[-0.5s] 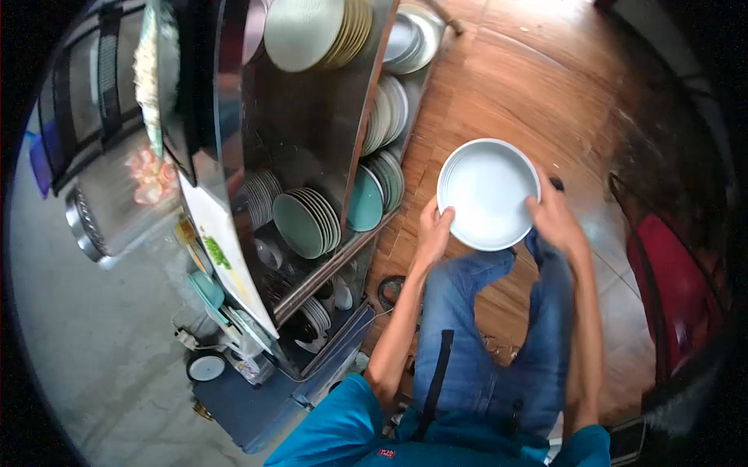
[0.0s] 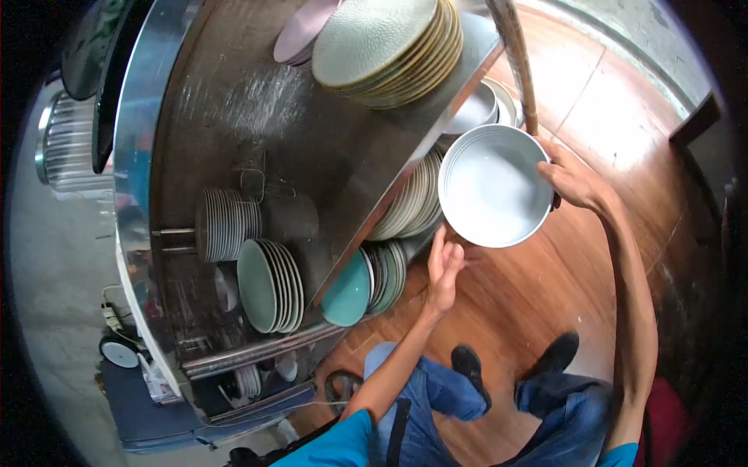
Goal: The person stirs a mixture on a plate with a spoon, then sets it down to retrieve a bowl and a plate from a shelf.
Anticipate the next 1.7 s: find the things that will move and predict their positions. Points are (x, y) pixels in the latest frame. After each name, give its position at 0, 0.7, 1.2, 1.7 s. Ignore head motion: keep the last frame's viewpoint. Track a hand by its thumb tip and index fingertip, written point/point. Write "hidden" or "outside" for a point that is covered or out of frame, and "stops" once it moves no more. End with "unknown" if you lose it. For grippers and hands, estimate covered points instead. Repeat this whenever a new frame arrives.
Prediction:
white bowl: (496, 186) (469, 109) (464, 117) (464, 120)
left hand: (455, 242)/(448, 218) (389, 239)/(380, 217) (395, 234)/(388, 203) (395, 234)/(390, 203)
right hand: (543, 170)/(524, 153) (498, 99)/(502, 115) (486, 100)/(488, 116) (487, 100)/(489, 100)

